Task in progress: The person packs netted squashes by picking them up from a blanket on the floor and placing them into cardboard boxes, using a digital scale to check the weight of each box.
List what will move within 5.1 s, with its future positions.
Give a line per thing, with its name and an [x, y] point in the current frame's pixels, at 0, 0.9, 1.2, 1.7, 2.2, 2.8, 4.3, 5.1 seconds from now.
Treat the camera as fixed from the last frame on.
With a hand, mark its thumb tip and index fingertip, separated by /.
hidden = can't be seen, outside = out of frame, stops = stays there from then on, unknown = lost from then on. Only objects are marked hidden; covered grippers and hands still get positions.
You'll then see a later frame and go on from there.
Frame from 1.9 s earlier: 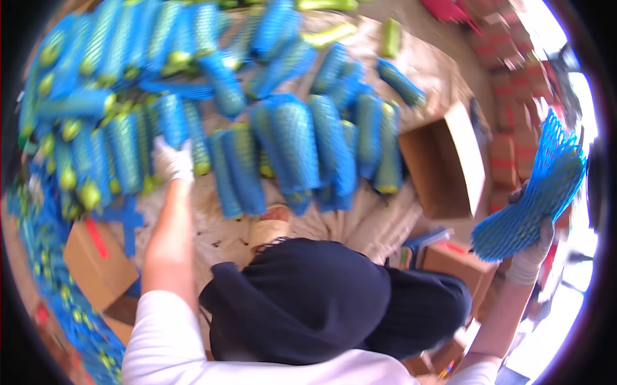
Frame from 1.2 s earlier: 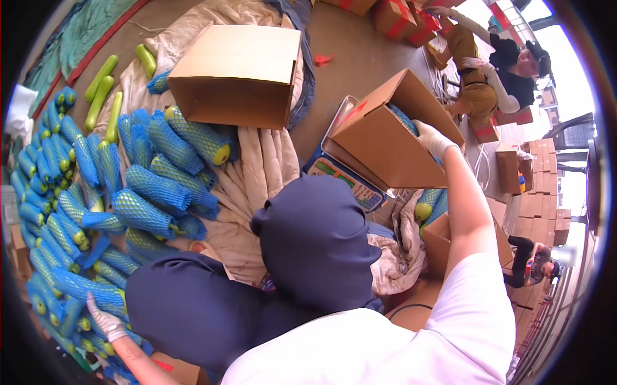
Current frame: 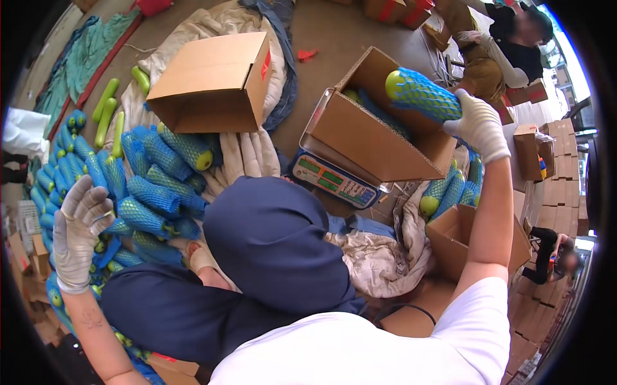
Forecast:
squash in blue net: [422, 94] [368, 101] hidden hidden hidden hidden hidden hidden
cardboard box with red tape: [381, 123] [381, 123] [383, 108] [416, 59] [426, 60] stops
cardboard box with red tape: [212, 83] [212, 83] [212, 83] [212, 83] [212, 83] [379, 115] hidden [361, 139]
squash in blue net: hidden hidden hidden hidden hidden hidden [106, 232] [319, 47]
squash in blue net: hidden hidden hidden hidden hidden hidden [102, 283] [128, 300]
left hand: [57, 212]/[87, 177] [84, 225]/[100, 206] [85, 202]/[100, 193] [106, 164]/[117, 167] [108, 164]/[117, 165] [72, 228]/[81, 214] [112, 279]/[113, 274] [128, 301]/[132, 302]
right hand: [450, 125]/[459, 101] [394, 149]/[399, 119] [416, 105]/[414, 94] [434, 41]/[434, 36] [235, 87]/[224, 53] [444, 96]/[433, 84] [95, 223]/[114, 237] [313, 60]/[334, 41]

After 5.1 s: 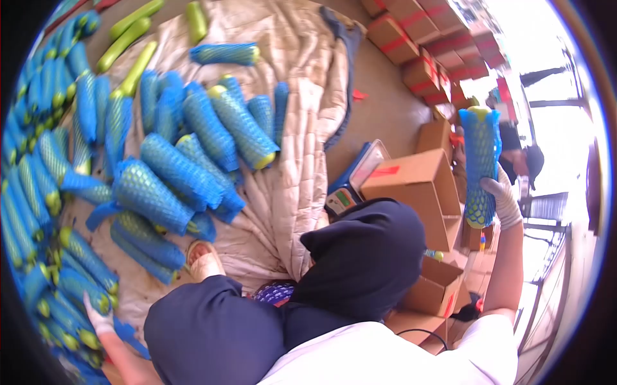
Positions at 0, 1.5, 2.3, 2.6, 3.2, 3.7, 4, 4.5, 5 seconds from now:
squash in blue net: [83, 290] [440, 181] hidden hidden hidden hidden hidden hidden hidden
large squash in blue net: [243, 127] [243, 127] [243, 127] [237, 124] [390, 103] [487, 212] [476, 212] [477, 203] [351, 145]
squash in blue net: [209, 125] [209, 125] [209, 125] [211, 132] [159, 119] [58, 279] [137, 365] [383, 300] [408, 273]
left hand: [89, 295]/[89, 292] [227, 64]/[202, 84] [211, 98]/[183, 105] [213, 107]/[181, 110] [107, 83]/[149, 71] unknown
right hand: [485, 180]/[478, 161] [430, 200]/[443, 176] [281, 157]/[279, 120] [245, 160]/[260, 121] [437, 134]/[392, 115] [499, 229]/[484, 212] [486, 229]/[472, 212] [493, 226]/[473, 203] [375, 158]/[349, 147]

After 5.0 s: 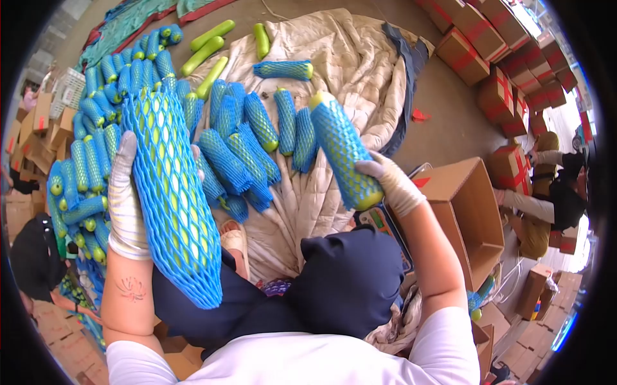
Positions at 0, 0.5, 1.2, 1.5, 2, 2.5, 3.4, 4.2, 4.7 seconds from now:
large squash in blue net: [344, 151] [279, 142] [276, 147] stops
squash in blue net: [175, 197] [166, 154] [154, 173] [157, 178] [167, 186] [185, 187] [222, 181] [483, 250] [473, 236]
squash in blue net: [305, 141] [305, 141] [305, 141] [304, 130] [309, 133] [504, 185] [454, 228] stops
left hand: [123, 131]/[170, 124] [124, 115]/[163, 113] [113, 137]/[147, 129] [118, 136]/[152, 132] [132, 133]/[170, 134] [149, 125]/[187, 124] [198, 126]/[245, 129] [186, 166]/[194, 114] [224, 209]/[222, 125]
right hand: [358, 164]/[348, 155] [282, 165]/[297, 144] [295, 149]/[317, 147] [290, 141]/[305, 146] [302, 138]/[309, 146] [521, 246]/[502, 196] [482, 264]/[493, 245] [493, 285]/[506, 257] [483, 257]/[498, 242]

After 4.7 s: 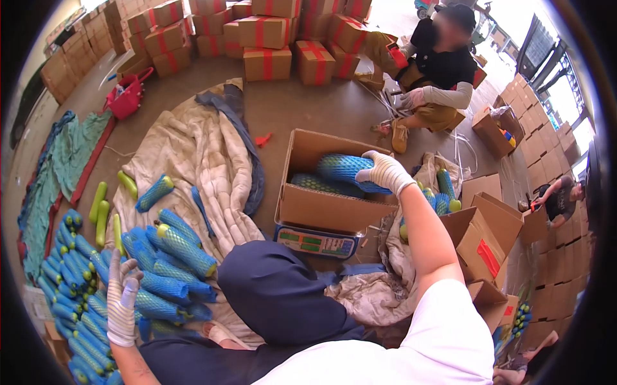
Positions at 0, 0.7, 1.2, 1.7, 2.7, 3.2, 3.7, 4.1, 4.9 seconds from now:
squash in blue net: [353, 173] [336, 180] [330, 173] [330, 173] [330, 173] [330, 173] [330, 173] [330, 173] hidden
cardboard box with red tape: [477, 245] [477, 245] [477, 245] [477, 245] [477, 245] [477, 245] [490, 262] [544, 311] [505, 350]
left hand: [132, 280]/[118, 250] [146, 286]/[136, 260] [144, 289]/[136, 267] [152, 291]/[144, 270] [191, 244]/[193, 248] [178, 252]/[181, 246] [193, 236]/[195, 233] [201, 234]/[203, 231] [198, 239]/[200, 239]
right hand: [358, 178]/[365, 156] [341, 179]/[344, 163] [333, 177]/[333, 162] [328, 202]/[326, 185] [367, 278]/[376, 266] [429, 237]/[432, 226] [495, 288]/[494, 286] [523, 336]/[525, 335] [493, 367]/[493, 367]

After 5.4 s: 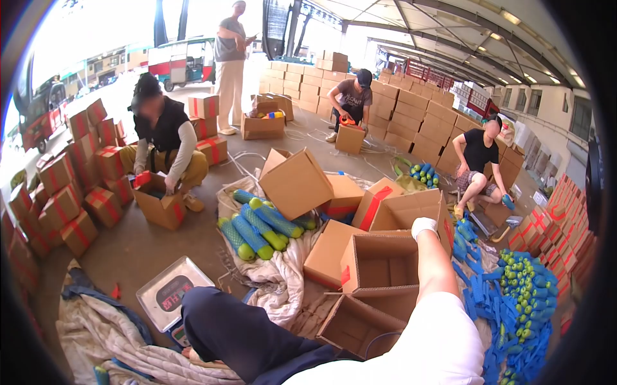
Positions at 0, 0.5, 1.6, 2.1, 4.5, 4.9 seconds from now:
cardboard box with red tape: [413, 218] [408, 219] hidden [429, 221] stops
right hand: [417, 230]/[418, 231] [416, 232]/[417, 233] [386, 153]/[395, 129] [212, 271]/[204, 245] [188, 302]/[178, 280] [186, 302]/[177, 278]

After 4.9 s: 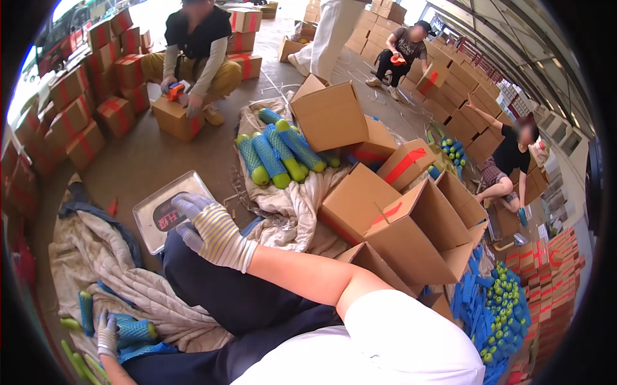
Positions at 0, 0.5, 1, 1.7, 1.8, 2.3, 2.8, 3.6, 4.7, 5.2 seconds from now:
cardboard box with red tape: [422, 234] [422, 234] [422, 234] [422, 234] [422, 234] [422, 234] [422, 234] [410, 236] [154, 190] [128, 239]
thin cardboard strip: hidden hidden hidden hidden hidden hidden hidden [382, 213] [113, 381] hidden
left hand: [111, 317]/[107, 309] [114, 319]/[103, 308] [117, 320]/[121, 319] [77, 349]/[72, 346] [97, 368]/[93, 367] outside outside [79, 320]/[76, 307] outside outside
right hand: [185, 232]/[178, 200] [174, 239]/[164, 209] [183, 235]/[177, 210] [187, 224]/[176, 206] [178, 229]/[167, 210] [138, 255]/[133, 232] [155, 253]/[143, 226] [409, 232]/[420, 223] [157, 202]/[157, 197] [107, 229]/[104, 219]

